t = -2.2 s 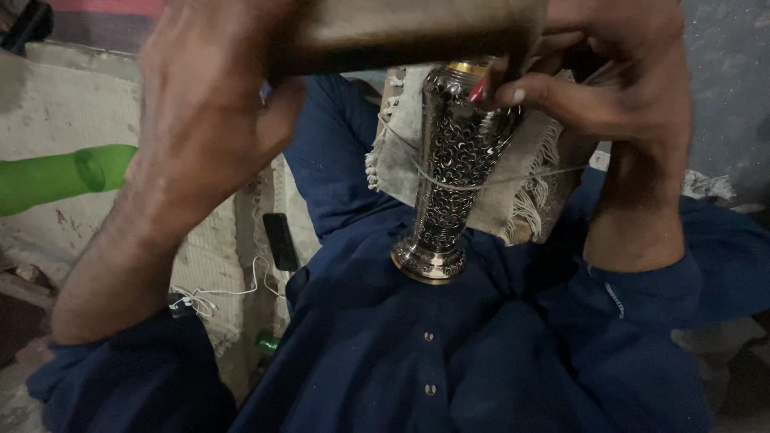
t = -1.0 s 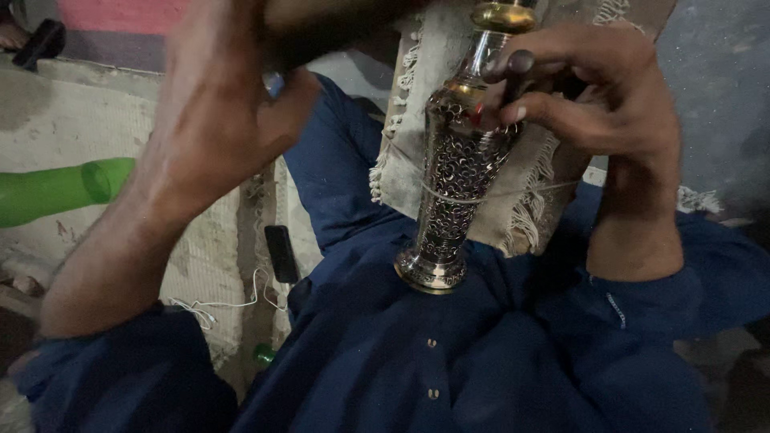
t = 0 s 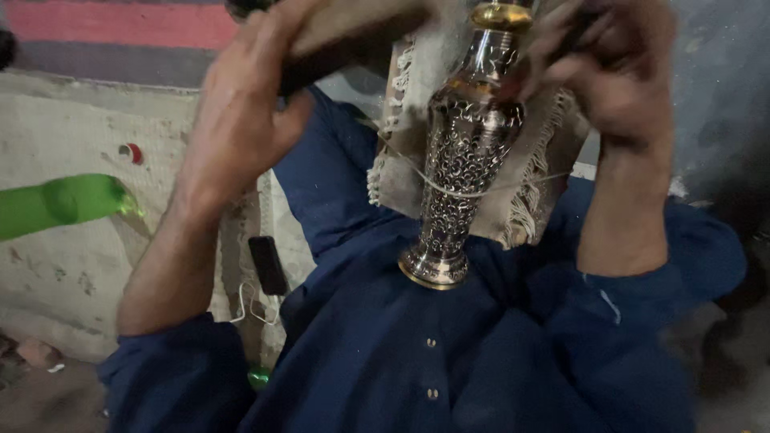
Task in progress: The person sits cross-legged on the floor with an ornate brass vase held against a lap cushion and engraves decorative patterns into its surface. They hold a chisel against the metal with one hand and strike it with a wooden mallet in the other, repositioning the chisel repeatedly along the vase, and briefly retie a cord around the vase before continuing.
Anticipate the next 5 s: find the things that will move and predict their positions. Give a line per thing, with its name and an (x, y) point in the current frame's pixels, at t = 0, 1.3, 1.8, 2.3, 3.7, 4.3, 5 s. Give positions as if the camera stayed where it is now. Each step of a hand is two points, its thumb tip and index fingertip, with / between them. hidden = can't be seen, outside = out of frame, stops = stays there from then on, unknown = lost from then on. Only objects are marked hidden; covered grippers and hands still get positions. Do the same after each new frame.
wooden mallet stick: (343, 36) (375, 109) (375, 109) (375, 109) (388, 62) (362, 54) (395, 47)
metal chisel with red tip: (565, 42) (710, 173) (697, 96) (476, 68) (466, 69) (468, 65) (471, 71)
right hand: (543, 72)/(552, 19) (702, 173)/(700, 169) (661, 113)/(695, 89) (474, 91)/(475, 54) (475, 101)/(472, 46) (481, 101)/(471, 39) (485, 91)/(466, 41)

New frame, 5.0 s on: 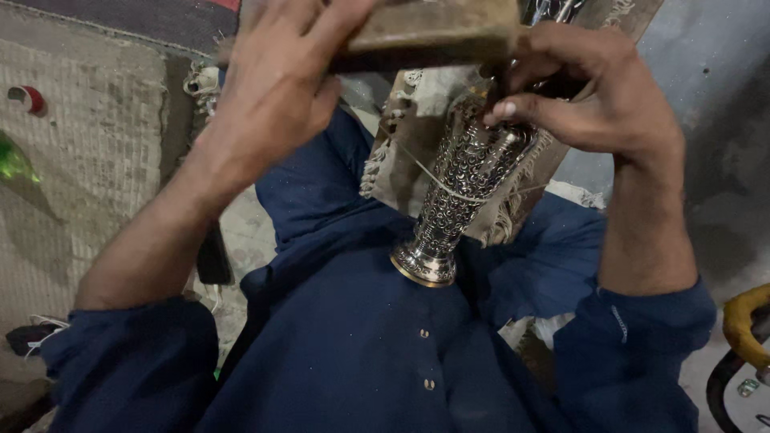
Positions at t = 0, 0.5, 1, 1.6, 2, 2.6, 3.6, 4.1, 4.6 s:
wooden mallet stick: (391, 36) (361, 24) (321, 50) (302, 53) (320, 51) (318, 37) (301, 26) (329, 55) (384, 55)
metal chisel with red tip: (502, 84) (502, 66) (531, 75) (529, 83) (527, 87) (522, 84) (503, 79) (531, 91) (525, 97)
left hand: (330, 67)/(339, 7) (339, 78)/outside (322, 95)/(325, 7) (345, 86)/(350, 52) (319, 77)/(335, 41) (327, 63)/(352, 28) (339, 65)/(357, 5) (333, 100)/(342, 27) (350, 90)/(362, 45)
right hand: (510, 106)/(503, 56) (504, 96)/(508, 47) (525, 101)/(523, 54) (522, 112)/(537, 62) (521, 113)/(535, 68) (520, 112)/(523, 65) (509, 107)/(517, 53) (527, 114)/(542, 77) (523, 124)/(547, 78)

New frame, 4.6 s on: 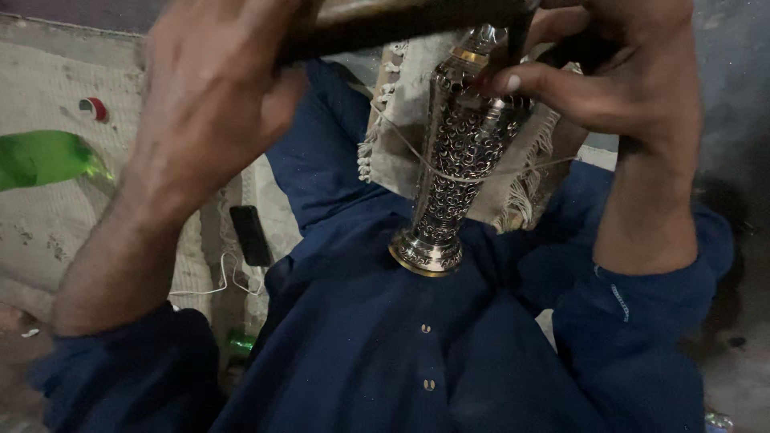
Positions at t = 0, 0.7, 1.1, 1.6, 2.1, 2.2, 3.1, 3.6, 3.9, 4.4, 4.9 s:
wooden mallet stick: (379, 22) (297, 0) outside outside outside outside outside outside outside outside outside
metal chisel with red tip: (515, 46) (509, 40) (506, 40) (506, 38) (486, 25) (484, 33) (526, 44) (527, 49) (509, 68) (520, 58) (517, 21)
left hand: (292, 63)/(280, 9) (280, 43)/outside (279, 26)/outside (273, 26)/outside (285, 37)/outside (278, 51)/outside (290, 50)/outside (276, 42)/outside (281, 31)/outside (292, 4)/outside (295, 11)/outside
right hand: (518, 81)/(536, 16) (511, 85)/(515, 17) (515, 79)/(512, 3) (510, 66)/outside (498, 68)/outside (504, 61)/outside (512, 84)/(535, 22) (524, 81)/(533, 27) (522, 83)/(531, 30) (527, 77)/(527, 18) (515, 66)/outside

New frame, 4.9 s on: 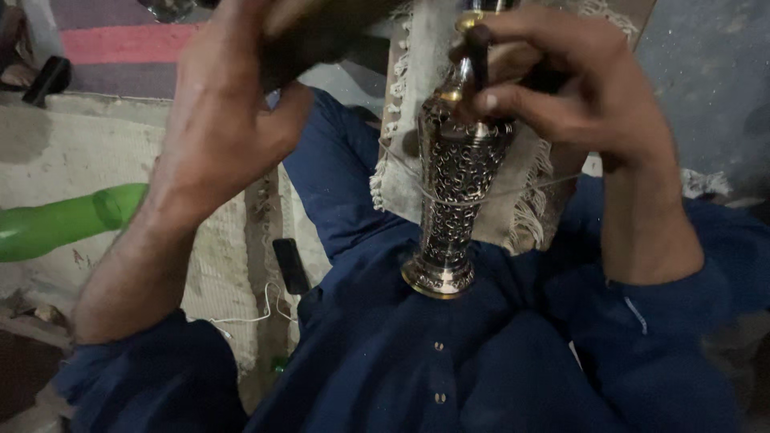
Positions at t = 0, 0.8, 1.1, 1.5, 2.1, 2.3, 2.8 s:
wooden mallet stick: (319, 34) (304, 61) (340, 42) (352, 36) (358, 23) (364, 18) (386, 16)
metal chisel with red tip: (479, 66) (504, 77) (503, 88) (502, 93) (510, 91) (509, 91) (496, 101)
left hand: (292, 83)/outside (289, 107)/(278, 9) (297, 98)/outside (307, 86)/outside (297, 67)/outside (308, 54)/outside (308, 35)/outside
right hand: (487, 102)/(479, 37) (510, 102)/(507, 49) (502, 110)/(506, 57) (504, 112)/(506, 57) (506, 111)/(503, 61) (510, 114)/(504, 67) (511, 117)/(503, 71)

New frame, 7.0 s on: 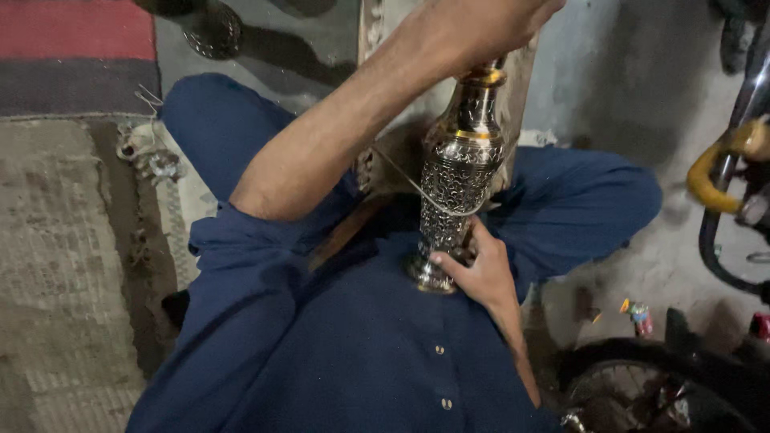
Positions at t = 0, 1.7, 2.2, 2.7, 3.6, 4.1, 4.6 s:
wooden mallet stick: (346, 231) (346, 231) (346, 231) (346, 231) (294, 205) (316, 193) (343, 193)
metal chisel with red tip: hidden (533, 127) (537, 81) (587, 64) (492, 133) (463, 139) (454, 144)
ornate engraved brass vase: (460, 171) (439, 197) stops
cloth-covered wooden work stand: (433, 102) (428, 134) (438, 80) (421, 124) stops
right hand: (435, 253)/(449, 215) (513, 101)/(504, 121) (521, 29)/(509, 73) (569, 61)/(567, 73) (484, 142)/(491, 113) (457, 147)/(462, 127) (461, 152)/(454, 138)

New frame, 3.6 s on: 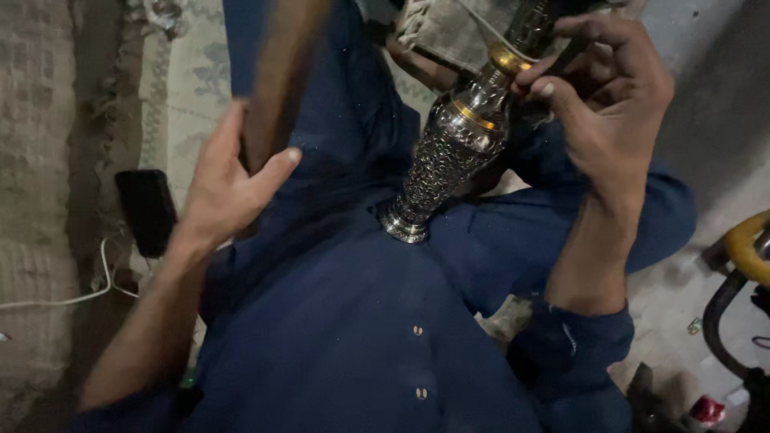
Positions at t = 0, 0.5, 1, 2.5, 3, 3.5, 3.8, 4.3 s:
wooden mallet stick: (279, 78) (309, 73) (337, 86) (365, 52) (370, 49) (393, 39) (361, 63) (330, 70)
metal chisel with red tip: (559, 63) (520, 57) (506, 62) (513, 58) (514, 60) (514, 66) (499, 67) (608, 101)
left hand: (297, 153)/(279, 125) (331, 141)/(310, 90) (334, 141)/(325, 70) (344, 69)/(352, 54) (347, 66)/(342, 62) (357, 71)/(359, 24) (351, 84)/(345, 60) (336, 107)/(323, 37)
right hand: (545, 73)/(570, 33) (506, 72)/(528, 34) (509, 80)/(512, 48) (511, 74)/(517, 34) (518, 75)/(524, 37) (528, 71)/(530, 31) (518, 77)/(513, 42) (601, 64)/(601, 51)

